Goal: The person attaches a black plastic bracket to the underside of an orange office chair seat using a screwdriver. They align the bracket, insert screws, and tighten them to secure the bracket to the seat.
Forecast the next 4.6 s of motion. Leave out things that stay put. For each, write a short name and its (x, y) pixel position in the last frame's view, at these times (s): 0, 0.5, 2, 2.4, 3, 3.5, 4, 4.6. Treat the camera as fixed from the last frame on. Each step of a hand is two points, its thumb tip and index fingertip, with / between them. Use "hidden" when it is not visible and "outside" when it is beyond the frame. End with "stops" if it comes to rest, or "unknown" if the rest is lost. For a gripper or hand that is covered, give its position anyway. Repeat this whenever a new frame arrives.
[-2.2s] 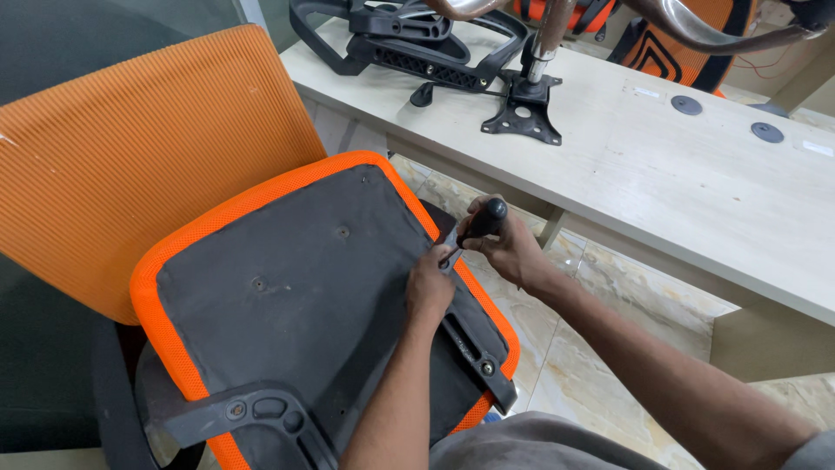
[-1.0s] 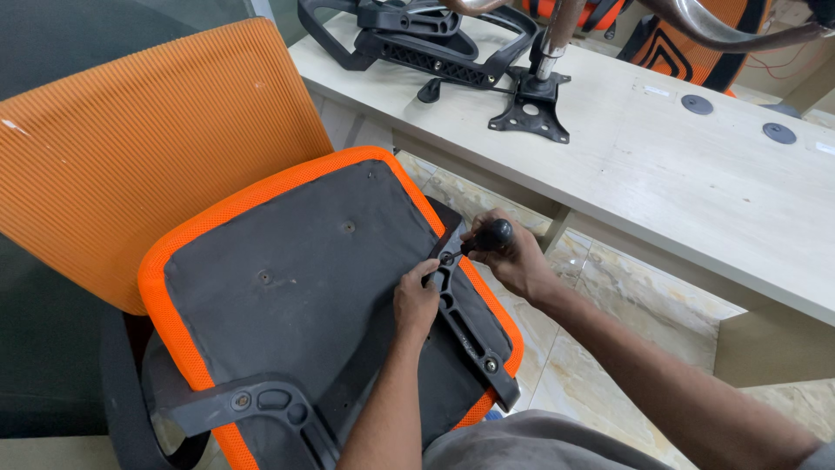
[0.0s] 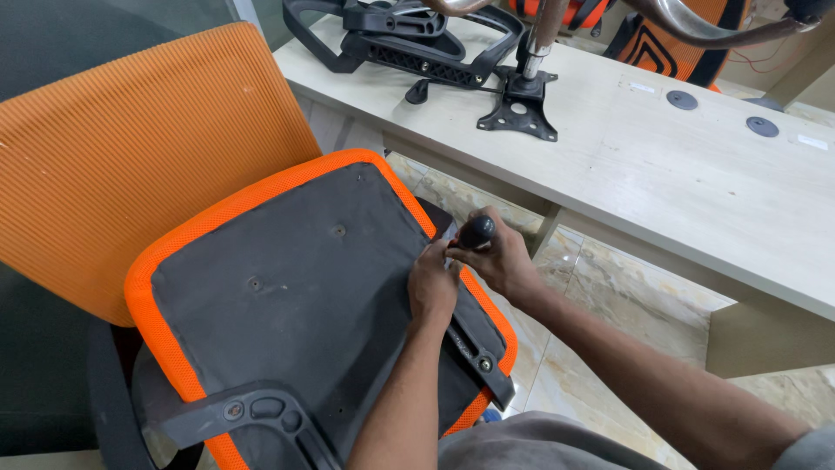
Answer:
black-handled screwdriver: (471, 236) (463, 219) (453, 221) (447, 214) (451, 214) (458, 211) (446, 210) (444, 217)
black plastic armrest bracket: (455, 330) (450, 321) (446, 323) (448, 320) (447, 317) stops
left hand: (456, 262)/(450, 254) (461, 247)/(455, 235) (467, 236)/(455, 222) (457, 230)/(452, 214) (459, 235)/(449, 225) (470, 231)/(455, 218) (451, 235)/(446, 214) (446, 308)/(422, 254)
right hand: (450, 254)/(468, 228) (449, 239)/(458, 215) (458, 219)/(449, 189) (446, 220)/(436, 186) (443, 219)/(448, 182) (462, 215)/(461, 184) (434, 218)/(451, 193) (429, 212)/(440, 181)

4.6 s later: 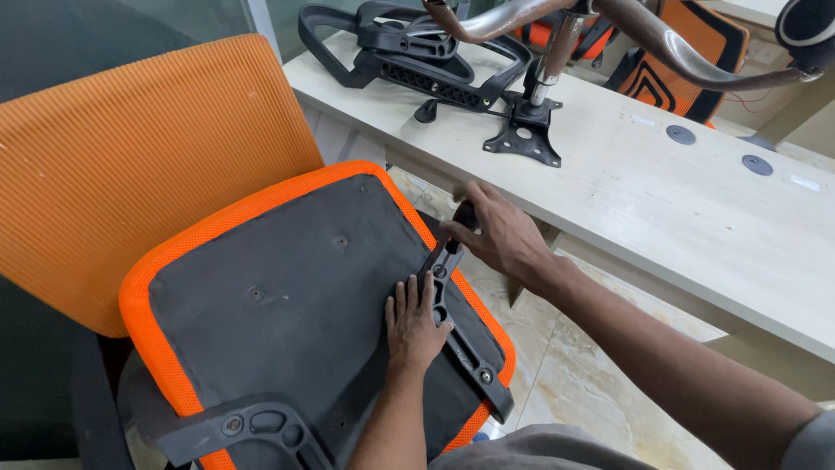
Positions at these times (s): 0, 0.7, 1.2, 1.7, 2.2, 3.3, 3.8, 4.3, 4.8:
black-handled screwdriver: (457, 235) (459, 233) (464, 240) (472, 240) (482, 246) (485, 246) (471, 258) (475, 255) (465, 251)
right hand: (444, 229)/(454, 200) (459, 228)/(463, 201) (473, 246)/(477, 230) (485, 240)/(472, 205) (487, 239)/(490, 210) (504, 252)/(511, 236) (513, 270)/(470, 255) (489, 261)/(479, 253) (498, 285)/(473, 248)

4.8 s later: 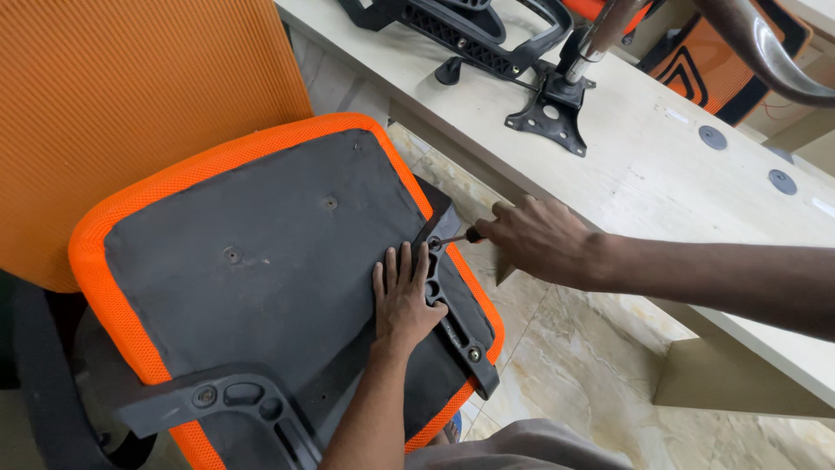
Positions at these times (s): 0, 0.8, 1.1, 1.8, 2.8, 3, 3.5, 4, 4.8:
black-handled screwdriver: (472, 235) (480, 233) (475, 238) (480, 226) (477, 229) (481, 230) (469, 246) (479, 232) (530, 367)
left hand: (439, 306)/(422, 242) (436, 302)/(420, 238) (434, 302)/(419, 237) (438, 299)/(419, 236) (433, 300)/(419, 236) (433, 300)/(418, 237) (432, 300)/(418, 238) (431, 298)/(416, 236) (434, 313)/(423, 266)
right hand: (500, 279)/(481, 233) (505, 257)/(488, 234) (509, 268)/(477, 234) (491, 234)/(479, 224) (500, 232)/(481, 227) (497, 240)/(488, 230) (489, 267)/(472, 244) (491, 242)/(480, 234) (562, 394)/(533, 359)

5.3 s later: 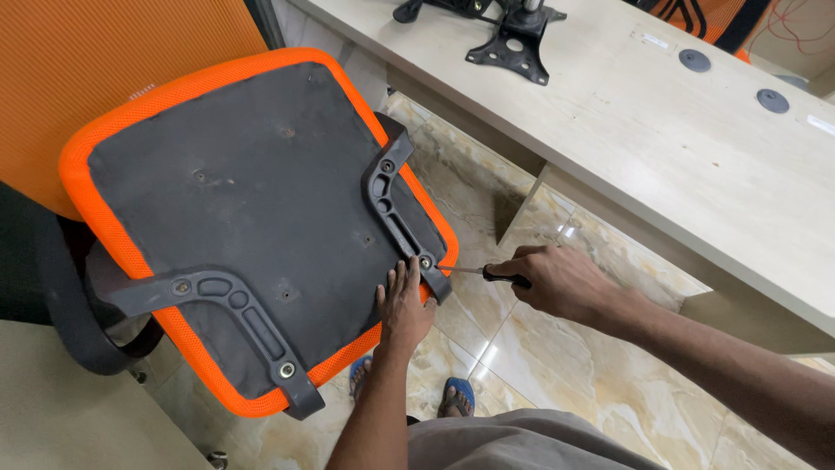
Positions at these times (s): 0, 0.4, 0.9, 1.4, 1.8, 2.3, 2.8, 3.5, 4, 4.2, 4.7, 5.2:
black-handled screwdriver: (487, 272) (484, 268) (476, 264) (482, 276) (478, 264) (469, 261) (464, 269) (483, 281) (480, 269) (478, 266) (476, 263) (463, 250)
orange chair seat with black underside: (258, 219) (262, 223) (262, 224) (298, 225) (286, 226) (282, 221) (274, 229) (263, 236) (266, 227) stops
black plastic armrest bracket: (393, 218) (393, 218) (393, 218) (415, 229) (408, 224) (393, 219) (392, 224) (391, 226) (393, 220) stops
left hand: (434, 301)/(413, 255) (429, 307)/(411, 267) (397, 292)/(371, 252) (279, 285)/(208, 266) (229, 326)/(218, 352) (180, 311)/(175, 349) (439, 277)/(410, 238) (422, 275)/(403, 234) (447, 293)/(413, 242) stops
right hand: (517, 284)/(486, 269) (520, 273)/(483, 266) (508, 277)/(483, 260) (467, 292)/(465, 291) (460, 282)/(458, 283) (447, 290)/(448, 285) (446, 298)/(445, 293) (512, 305)/(508, 274) (508, 286)/(496, 259) (507, 280)/(496, 256) (503, 278)/(491, 252) (480, 260)/(472, 240)

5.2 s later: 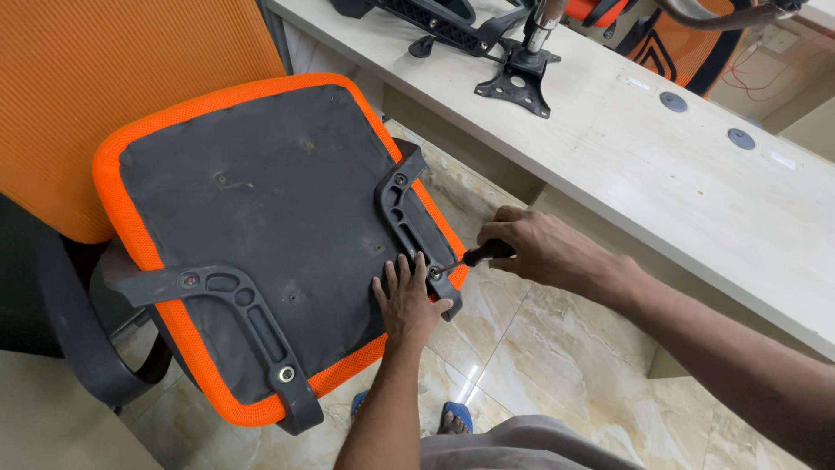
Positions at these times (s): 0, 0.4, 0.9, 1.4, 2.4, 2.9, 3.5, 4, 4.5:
black-handled screwdriver: (474, 257) (460, 257) (462, 261) (469, 259) (448, 230) (451, 234) (449, 235) (440, 239) (460, 232)
orange chair seat with black underside: (277, 234) (272, 229) (265, 224) (258, 223) (242, 190) stops
black plastic armrest bracket: (401, 228) (396, 225) (395, 223) (395, 223) (378, 196) stops
left hand: (450, 305)/(419, 252) (436, 292)/(409, 238) (398, 271)/(378, 227) (318, 235)/(281, 197) (407, 263)/(420, 232) (405, 263)/(419, 237) (405, 264)/(420, 237) (407, 259)/(419, 235) (406, 257)/(418, 234)
right hand: (490, 267)/(483, 248) (476, 268)/(463, 254) (470, 271)/(467, 256) (499, 273)/(474, 253) (469, 247)/(456, 223) (471, 250)/(458, 227) (470, 255)/(451, 232) (459, 248)/(439, 237) (487, 238)/(482, 221)

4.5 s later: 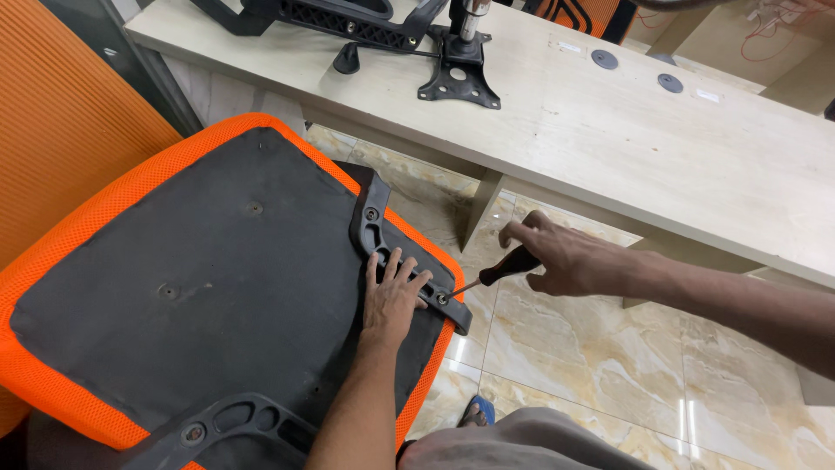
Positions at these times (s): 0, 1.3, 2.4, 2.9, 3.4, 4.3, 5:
black-handled screwdriver: (489, 275) (485, 284) (488, 289) (467, 291) (480, 284) stops
right hand: (522, 277)/(507, 258) (500, 287)/(496, 281) (513, 299)/(485, 285) (486, 293)/(476, 289) (493, 288)/(480, 285) (501, 293)/(480, 286) (495, 288)/(485, 283)

